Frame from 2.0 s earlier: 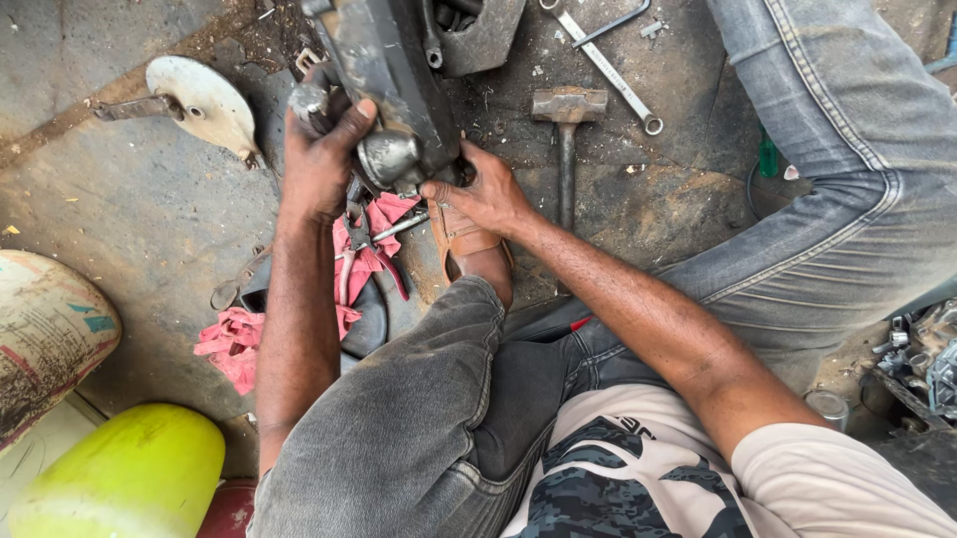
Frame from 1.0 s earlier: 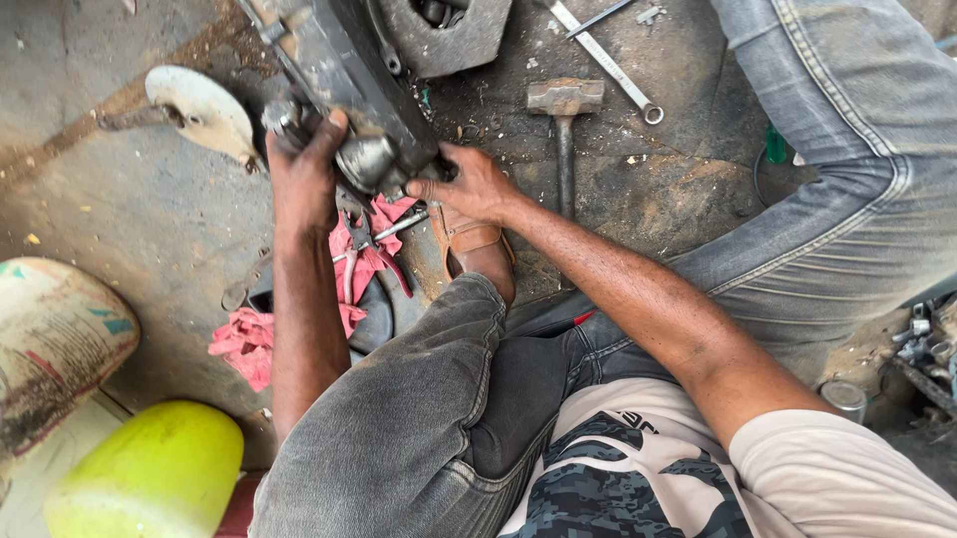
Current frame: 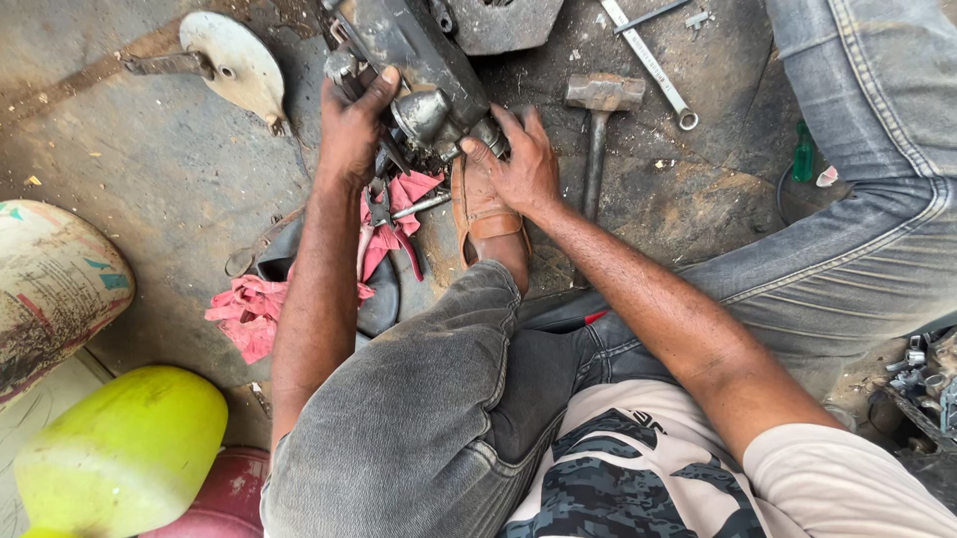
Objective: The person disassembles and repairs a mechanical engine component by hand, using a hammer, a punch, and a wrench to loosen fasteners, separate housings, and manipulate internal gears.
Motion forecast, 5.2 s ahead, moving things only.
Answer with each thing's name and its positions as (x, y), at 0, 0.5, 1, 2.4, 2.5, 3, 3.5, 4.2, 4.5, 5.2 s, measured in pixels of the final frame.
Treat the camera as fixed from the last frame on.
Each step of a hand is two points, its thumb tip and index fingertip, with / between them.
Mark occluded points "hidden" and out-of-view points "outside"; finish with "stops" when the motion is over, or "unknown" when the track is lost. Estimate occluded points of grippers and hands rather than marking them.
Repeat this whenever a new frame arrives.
grey metal engine casing with gears: (411, 63) (437, 65) (441, 53) (471, 50) (470, 51) (472, 55) (470, 68) (471, 80) (469, 81) (471, 72)
red-handled pliers: (384, 227) (384, 227) (384, 227) (384, 227) (384, 227) (384, 227) (388, 247) (380, 247) (363, 295) (363, 295)
left hand: (392, 76)/(365, 70) (402, 67)/(373, 32) (395, 59)/(399, 47) (401, 159)/(378, 142) (402, 139)/(387, 128) (450, 112)/(435, 76) (352, 175)/(338, 154) (404, 242)/(390, 229) (380, 250)/(371, 231) (351, 230)/(349, 224)
right hand: (464, 150)/(496, 108) (452, 152)/(500, 86) (422, 134)/(469, 46) (466, 116)/(475, 26) (463, 118)/(476, 24) (463, 117)/(471, 31) (449, 125)/(466, 35) (450, 126)/(458, 40) (445, 125)/(451, 43) (463, 119)/(463, 36)

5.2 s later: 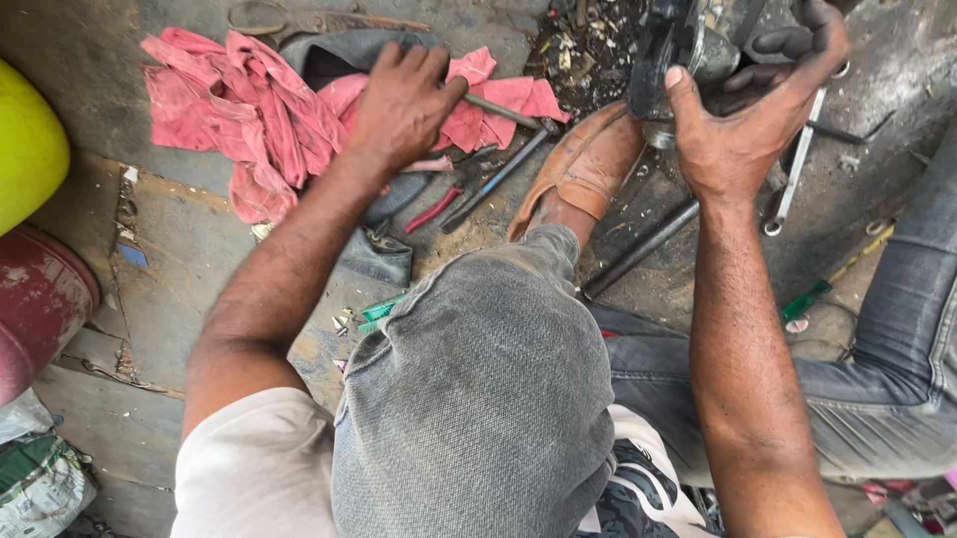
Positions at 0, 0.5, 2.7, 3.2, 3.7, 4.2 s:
steel T-handle socket wrench: (481, 102) (516, 42) (598, 30) (610, 29) (593, 49) (593, 49)
dark steel chisel punch: (498, 176) (498, 176) (498, 176) (498, 176) (529, 150) (514, 150)
left hand: (445, 95)/(447, 87) (464, 51)/(480, 24) (552, 56)/(578, 17) (620, 18)/outside (521, 167)/(506, 135) (509, 164)/(489, 144)
right hand: (683, 91)/(808, 26) (691, 94)/(818, 31) (675, 77)/(784, 33) (682, 97)/(793, 59) (683, 216)/(728, 194) (691, 206)/(729, 186)

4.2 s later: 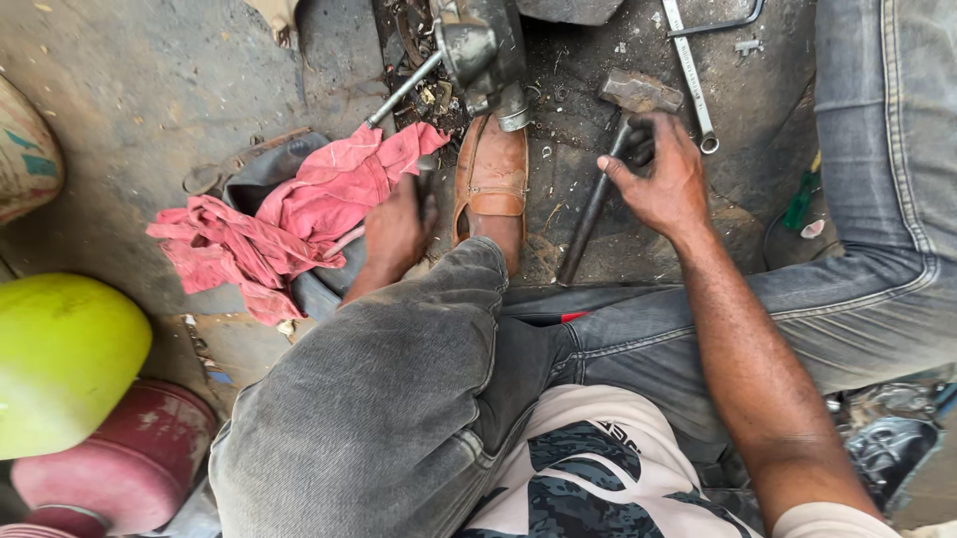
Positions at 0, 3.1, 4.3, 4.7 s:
small sledgehammer with metal handle: (612, 158) (605, 163) (622, 157) (702, 124)
right hand: (602, 164)/(634, 128) (589, 153)/(617, 112) (612, 151)/(623, 136) (678, 118)/(697, 98)

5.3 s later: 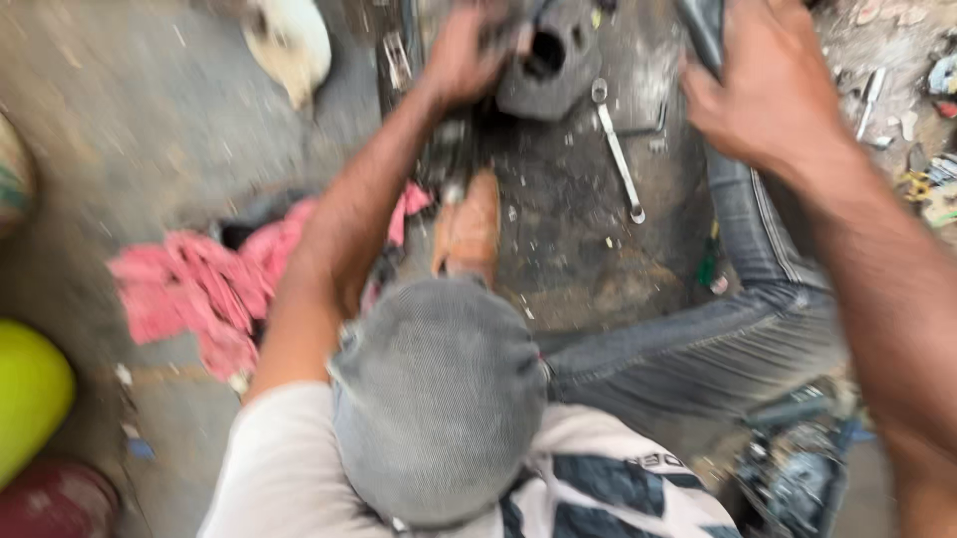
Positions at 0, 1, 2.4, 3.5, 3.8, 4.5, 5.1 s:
grey metal engine casing with gears: (456, 112) (456, 112) (409, 79) (551, 57) (562, 53) (580, 72) (581, 82)
small sledgehammer with metal handle: hidden (608, 270) (589, 266) (585, 263) (586, 266) stops
dark steel chisel punch: hidden (559, 190) (554, 220) stops

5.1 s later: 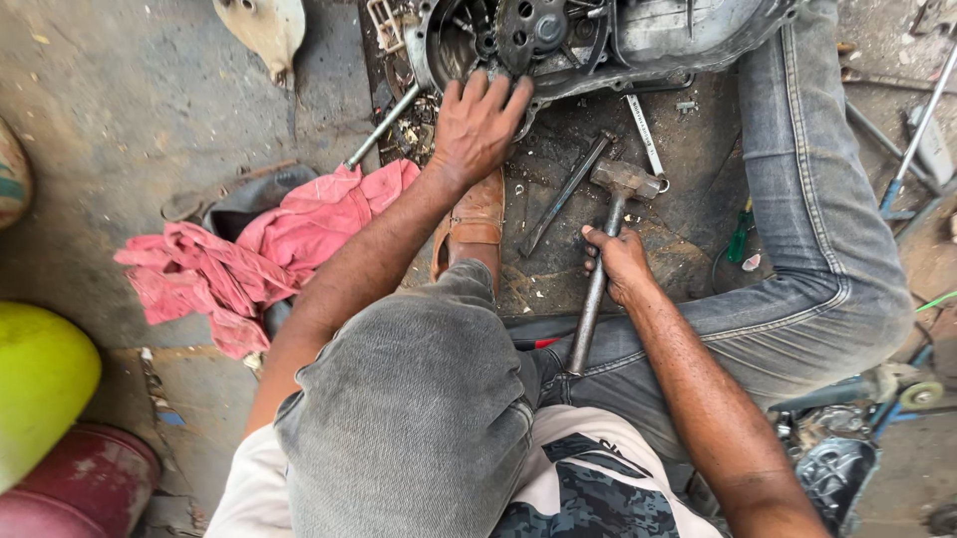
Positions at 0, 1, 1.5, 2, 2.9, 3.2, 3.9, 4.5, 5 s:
grey metal engine casing with gears: (591, 37) hidden hidden (564, 44) (567, 43) (568, 43) (571, 33) (594, 18) (575, 30)
small sledgehammer with metal handle: (607, 242) (609, 242) (610, 244) (610, 235) (608, 238) (625, 240) (653, 104) (921, 143) (748, 116)
right hand: (585, 228)/(594, 233) (587, 228)/(596, 232) (586, 229)/(596, 234) (595, 234)/(600, 245) (588, 242)/(598, 249) (613, 237)/(612, 244) (610, 151)/(637, 138) (788, 136)/(861, 92) (683, 189)/(704, 195)

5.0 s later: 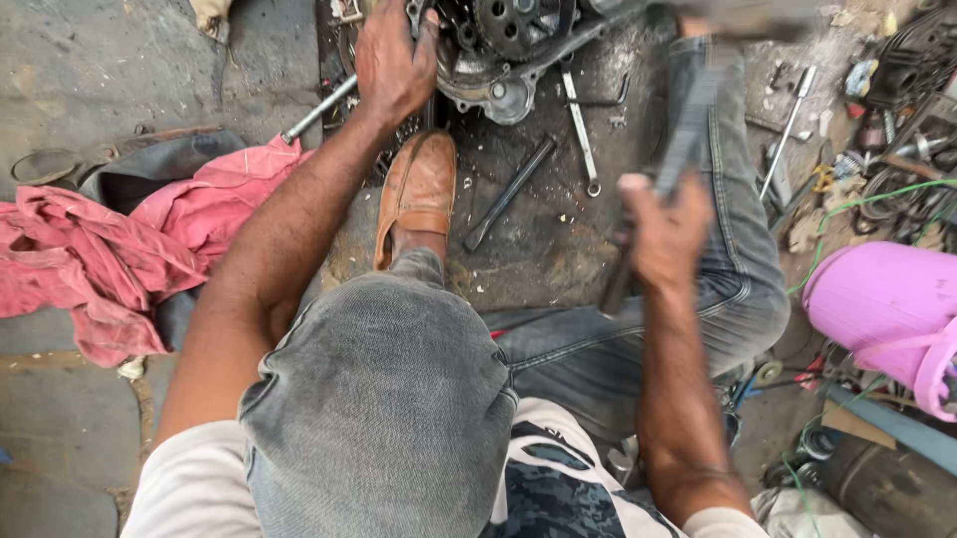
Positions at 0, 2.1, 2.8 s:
grey metal engine casing with gears: (538, 33) outside (579, 13)
small sledgehammer with metal handle: (688, 127) (581, 71) (592, 199)
left hand: (432, 15)/outside outside (476, 116)/(482, 0)
right hand: (632, 187)/(647, 193) (594, 128)/(607, 134) (583, 252)/(585, 269)

